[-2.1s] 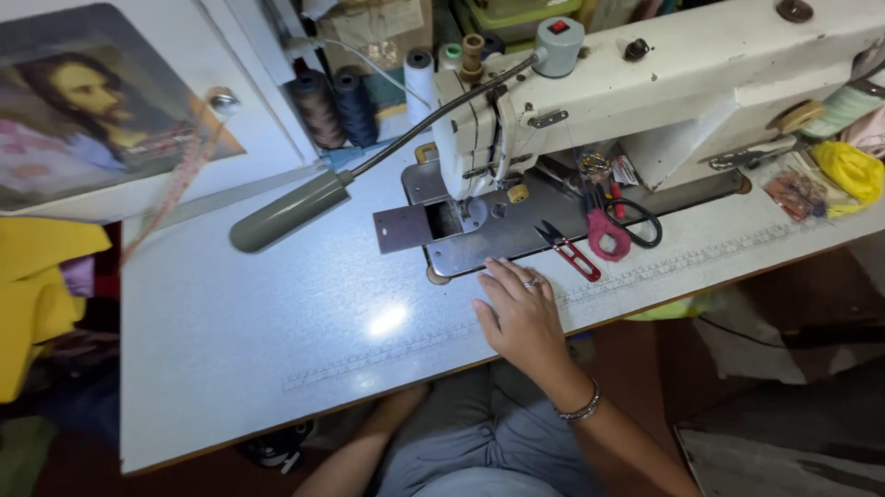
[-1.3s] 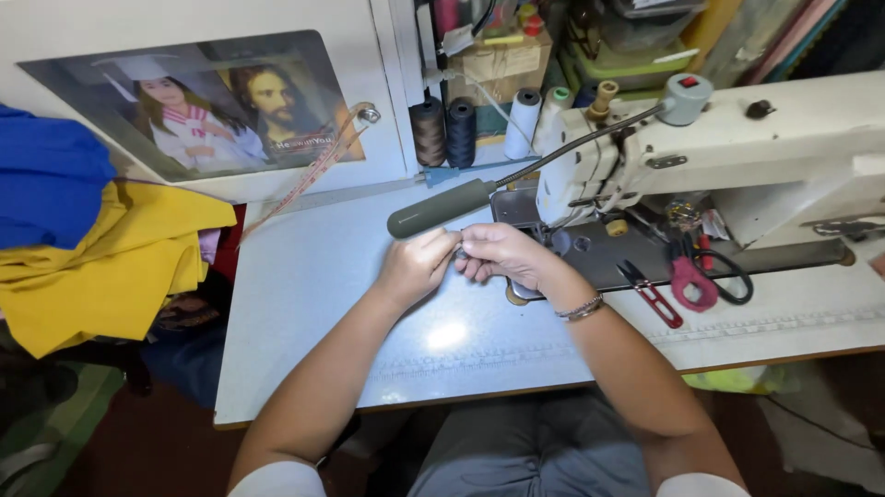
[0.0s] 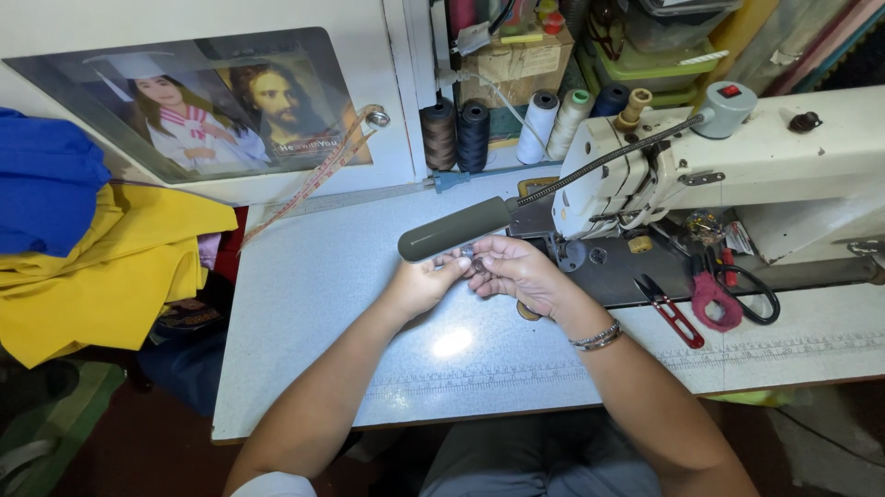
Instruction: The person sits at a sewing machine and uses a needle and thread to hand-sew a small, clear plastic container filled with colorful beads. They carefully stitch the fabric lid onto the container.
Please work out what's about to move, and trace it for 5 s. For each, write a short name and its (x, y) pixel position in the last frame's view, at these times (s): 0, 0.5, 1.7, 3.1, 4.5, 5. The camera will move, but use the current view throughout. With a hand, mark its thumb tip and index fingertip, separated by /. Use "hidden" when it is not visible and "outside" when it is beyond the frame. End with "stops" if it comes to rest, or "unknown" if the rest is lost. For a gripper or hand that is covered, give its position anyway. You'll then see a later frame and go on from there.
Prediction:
metal bobbin case: (477, 264) (468, 285) hidden hidden (487, 280) hidden
small metal bobbin with blue thread: (467, 254) (391, 197) (476, 263) stops
left hand: (472, 261)/(471, 252) (398, 207)/(391, 186) (480, 264)/(486, 245) (475, 264)/(471, 251) (481, 271)/(485, 249) (475, 266)/(482, 245)
right hand: (482, 260)/(466, 250) (473, 284)/(461, 274) (481, 261)/(472, 250) (475, 263)/(469, 250) (485, 253)/(470, 257) (481, 253)/(469, 266)

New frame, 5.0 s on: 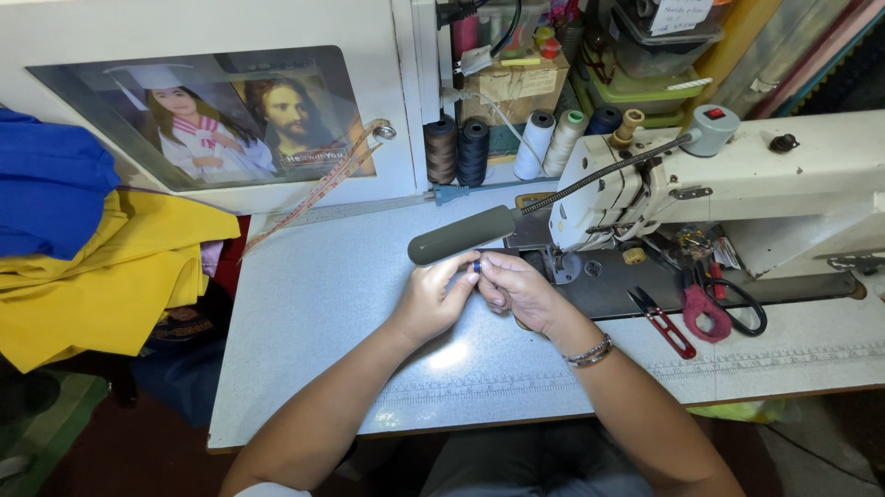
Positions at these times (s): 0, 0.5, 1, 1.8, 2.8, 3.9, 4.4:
right hand: (480, 261)/(468, 274) (472, 277)/(472, 283) (482, 265)/(477, 271) (479, 275)/(477, 279) (479, 278)/(478, 283) (475, 282)/(479, 289) (483, 269)/(483, 274)

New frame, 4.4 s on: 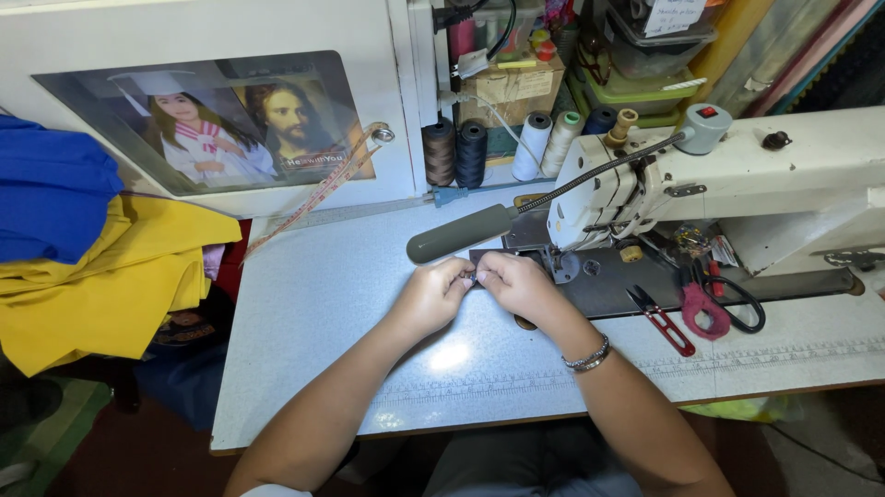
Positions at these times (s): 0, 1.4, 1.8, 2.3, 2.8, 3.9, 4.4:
small metal bobbin with blue thread: (469, 275) (471, 276) (470, 275) (470, 276) hidden (481, 299) (482, 302)
left hand: (470, 279)/(477, 270) (467, 278)/(477, 271) (466, 279)/(475, 272) (466, 279)/(475, 274) (471, 283)/(475, 277) (474, 296)/(475, 283) (481, 313)/(480, 293)

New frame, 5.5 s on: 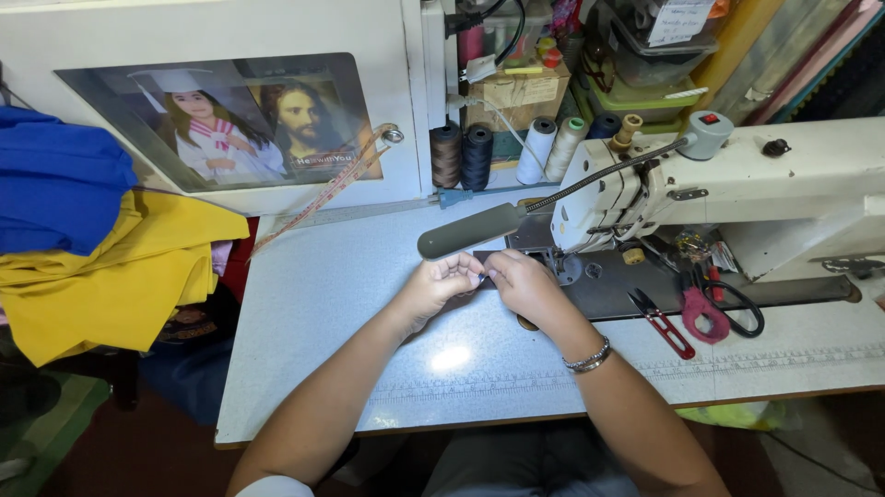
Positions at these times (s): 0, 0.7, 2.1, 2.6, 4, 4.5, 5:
left hand: (477, 283)/(483, 269) (477, 292)/(480, 280) (471, 272)/(466, 262) (476, 283)/(476, 274) (477, 292)/(479, 286) (477, 290)/(479, 280) (479, 290)/(484, 276)
right hand: (491, 269)/(488, 275) (501, 257)/(498, 262) (475, 289)/(480, 300) (483, 288)/(481, 295) (490, 286)/(478, 285) stops

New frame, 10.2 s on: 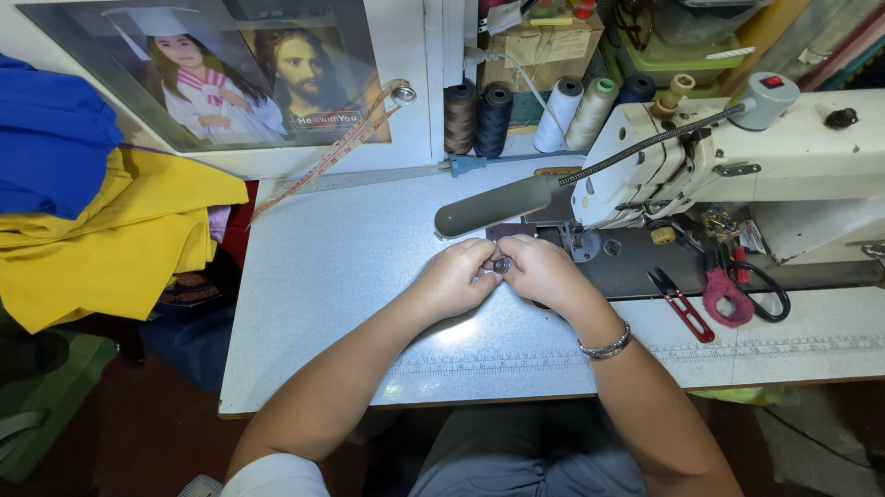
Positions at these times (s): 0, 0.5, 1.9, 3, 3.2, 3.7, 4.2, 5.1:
small metal bobbin with blue thread: (499, 265) (499, 265) (494, 261) (465, 254) (466, 253) (474, 247) (465, 237) (482, 246)
left hand: (494, 275)/(495, 265) (494, 276)/(494, 265) (483, 272)/(492, 265) (464, 271)/(472, 243) (468, 271)/(473, 243) (476, 265)/(474, 239) (472, 252)/(467, 228) (482, 261)/(484, 235)
right hand: (504, 262)/(498, 262) (502, 262)/(497, 261) (500, 264)/(504, 268) (496, 255)/(492, 252) (494, 255)/(482, 241) (475, 271)/(467, 266) (473, 270)/(470, 276) (488, 258)/(486, 262)

